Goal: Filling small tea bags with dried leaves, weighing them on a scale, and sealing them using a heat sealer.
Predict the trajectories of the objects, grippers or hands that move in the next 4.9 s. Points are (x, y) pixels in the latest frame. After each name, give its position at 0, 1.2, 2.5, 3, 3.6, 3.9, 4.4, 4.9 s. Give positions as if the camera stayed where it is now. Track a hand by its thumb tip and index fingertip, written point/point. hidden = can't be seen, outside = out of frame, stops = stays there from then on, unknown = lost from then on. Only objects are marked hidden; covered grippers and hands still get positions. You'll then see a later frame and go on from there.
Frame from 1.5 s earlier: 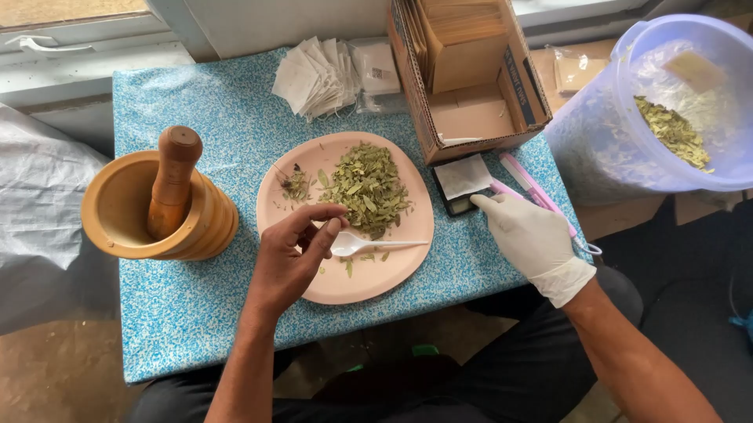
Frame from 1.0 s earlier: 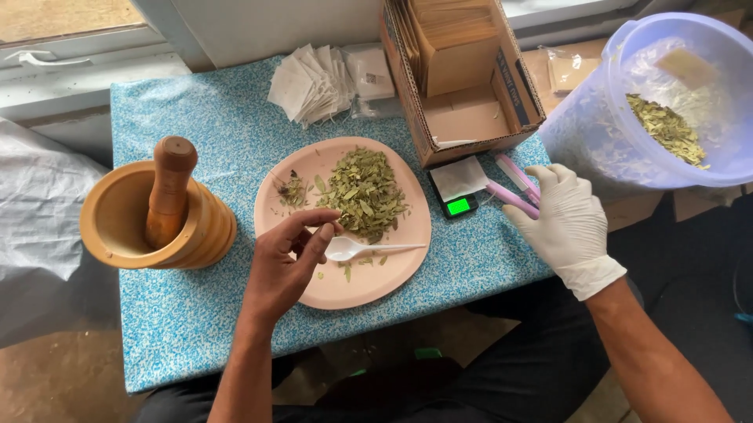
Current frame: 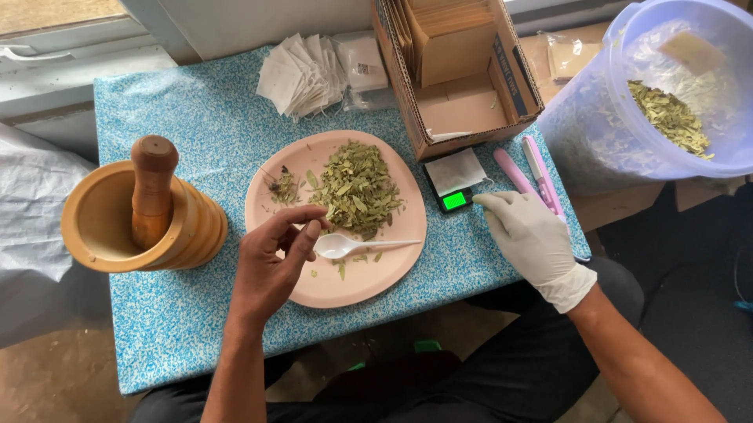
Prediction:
left hand: (316, 223)/(326, 210) (314, 222)/(323, 209) (306, 223)/(314, 208) (302, 223)/(312, 207) (300, 223)/(308, 207) stops
right hand: (488, 210)/(479, 199) (481, 218)/(476, 196) (445, 203)/(439, 175) (493, 210)/(480, 202) (489, 214)/(479, 196) (490, 217)/(484, 205) (493, 210)/(482, 199) (490, 212)/(479, 195)

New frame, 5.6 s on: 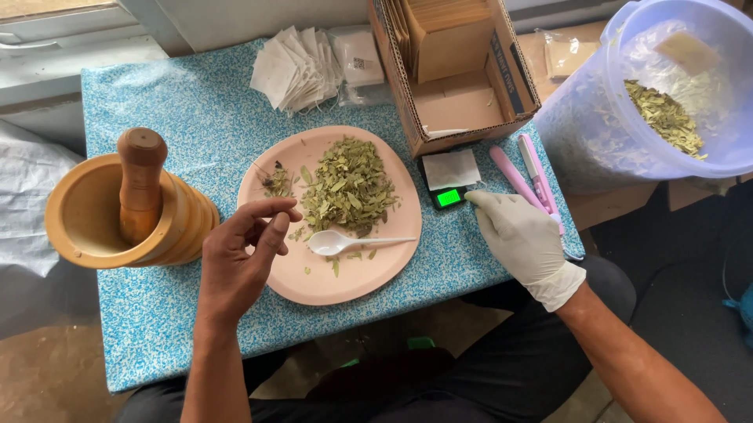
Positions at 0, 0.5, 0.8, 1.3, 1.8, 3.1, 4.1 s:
right hand: (482, 211)/(472, 198) (474, 209)/(466, 198) (480, 209)/(471, 197) (492, 203)/(484, 197) (487, 185)/(480, 165) (495, 167)/(476, 163) (463, 226)/(459, 211)

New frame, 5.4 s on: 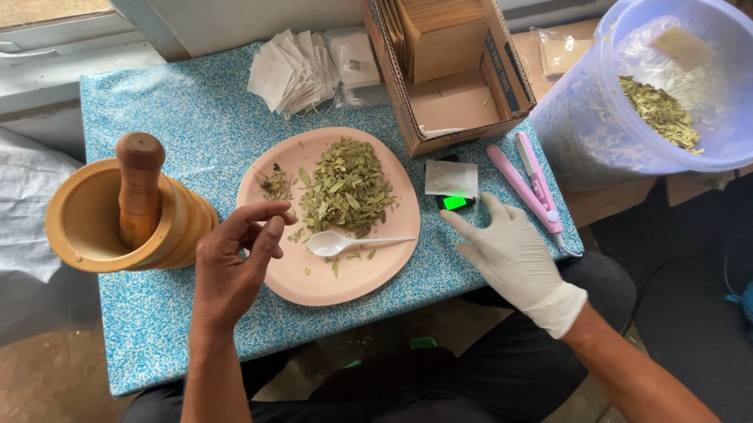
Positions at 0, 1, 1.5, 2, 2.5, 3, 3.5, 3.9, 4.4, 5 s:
right hand: (461, 240)/(444, 211) (487, 179)/(470, 158) (473, 186)/(450, 177) (504, 216)/(489, 207) (496, 208)/(481, 200) (495, 210)/(481, 201) (492, 213)/(478, 201) (490, 215)/(477, 201) (488, 214)/(475, 203) (489, 211)/(477, 196)

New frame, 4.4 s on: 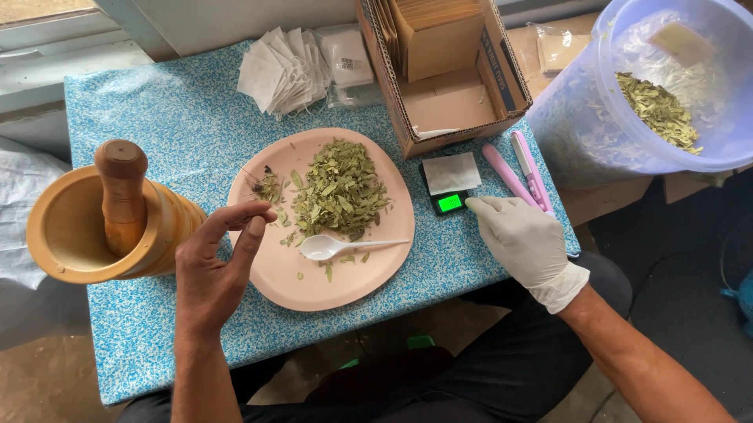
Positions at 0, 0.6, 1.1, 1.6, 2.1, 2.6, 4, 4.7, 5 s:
right hand: (483, 213)/(469, 202) (484, 210)/(471, 196) (479, 210)/(464, 196) (489, 208)/(479, 200) (486, 184)/(464, 163) (490, 160)/(487, 158) (502, 207)/(493, 198) (520, 171)/(500, 164) (505, 200)/(486, 195)

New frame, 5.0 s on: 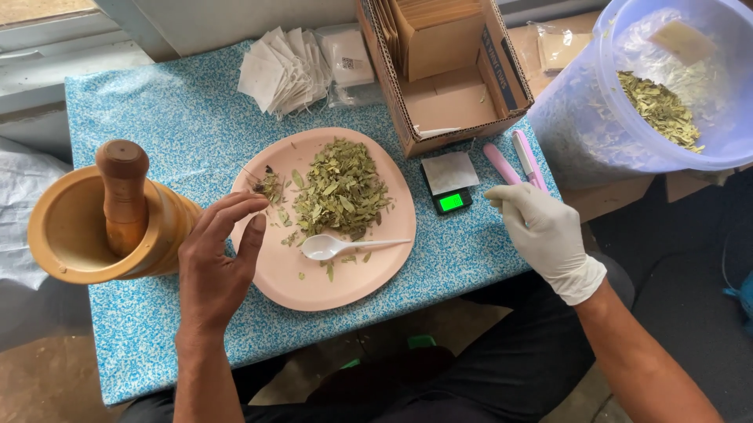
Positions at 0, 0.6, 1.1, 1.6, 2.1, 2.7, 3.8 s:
white tea bag: (449, 173) (449, 173) (449, 173) (449, 173) (449, 173) (445, 172) (463, 182)
right hand: (508, 199)/(488, 194) (499, 200)/(483, 195) (488, 212)/(470, 204) (492, 208)/(477, 195) (498, 194)/(485, 180) (475, 174)/(468, 165) (507, 171)/(480, 165)

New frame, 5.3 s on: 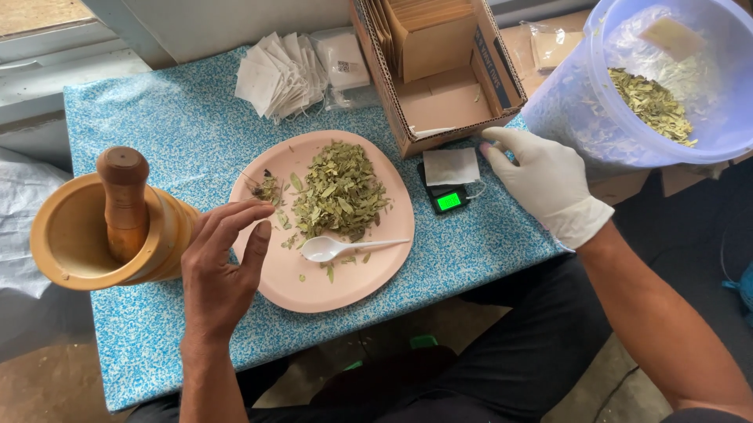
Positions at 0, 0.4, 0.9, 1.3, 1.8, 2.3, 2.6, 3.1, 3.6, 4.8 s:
right hand: (493, 152)/(487, 133) (505, 185)/(502, 179) (525, 184)/(504, 167) (499, 202)/(476, 190) (486, 205)/(467, 193) (487, 203)/(467, 189) (485, 206)/(469, 195) stops

